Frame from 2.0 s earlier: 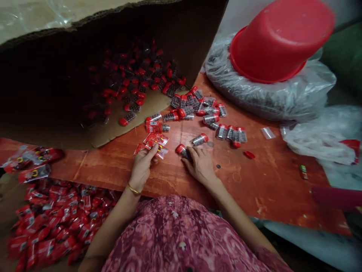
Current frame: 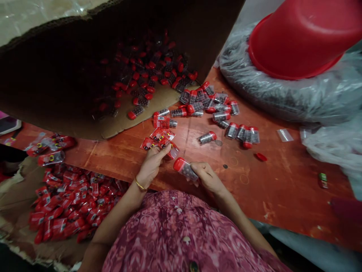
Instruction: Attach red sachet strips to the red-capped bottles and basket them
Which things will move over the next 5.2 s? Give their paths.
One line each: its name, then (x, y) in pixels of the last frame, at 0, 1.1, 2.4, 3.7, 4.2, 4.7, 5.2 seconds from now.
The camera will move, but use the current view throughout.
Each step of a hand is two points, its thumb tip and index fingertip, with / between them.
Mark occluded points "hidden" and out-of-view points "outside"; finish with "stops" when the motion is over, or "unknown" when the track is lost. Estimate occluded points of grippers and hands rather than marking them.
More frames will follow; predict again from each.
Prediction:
clear bottle with red cap: (186, 169) (184, 170) (177, 154) hidden hidden hidden hidden
clear bottle with red cap: (208, 138) (208, 138) (208, 138) (193, 141) (189, 145) (189, 144) (192, 142)
red printed sachet sleeve: hidden hidden hidden (151, 146) (151, 146) (153, 145) (167, 141)
right hand: (191, 164)/(190, 181) (187, 163)/(189, 180) (184, 155)/(184, 168) (191, 143)/(193, 134) (186, 148)/(188, 138) (174, 151)/(173, 146) (176, 140)/(177, 151)

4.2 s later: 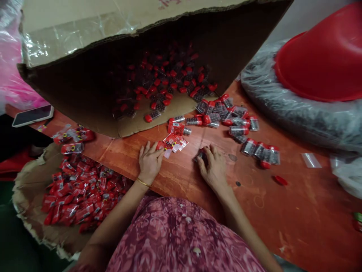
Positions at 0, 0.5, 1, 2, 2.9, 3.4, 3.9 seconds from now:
clear bottle with red cap: (201, 155) (203, 153) (207, 152) (201, 154) (205, 168) (203, 161) (195, 156)
red printed sachet sleeve: (165, 150) (165, 149) (182, 148) (191, 149) (188, 156) (188, 151) (187, 148)
left hand: (163, 152)/(164, 149) (164, 149)/(165, 145) (185, 154)/(183, 152) (189, 146)/(184, 151) (190, 156)/(187, 159) (197, 156)/(193, 157) (194, 151)/(199, 155)
right hand: (198, 157)/(201, 147) (187, 158)/(186, 153) (191, 148)/(190, 159) (200, 156)/(203, 154) (203, 167)/(202, 163) (200, 160)/(199, 157) (202, 160)/(196, 163)

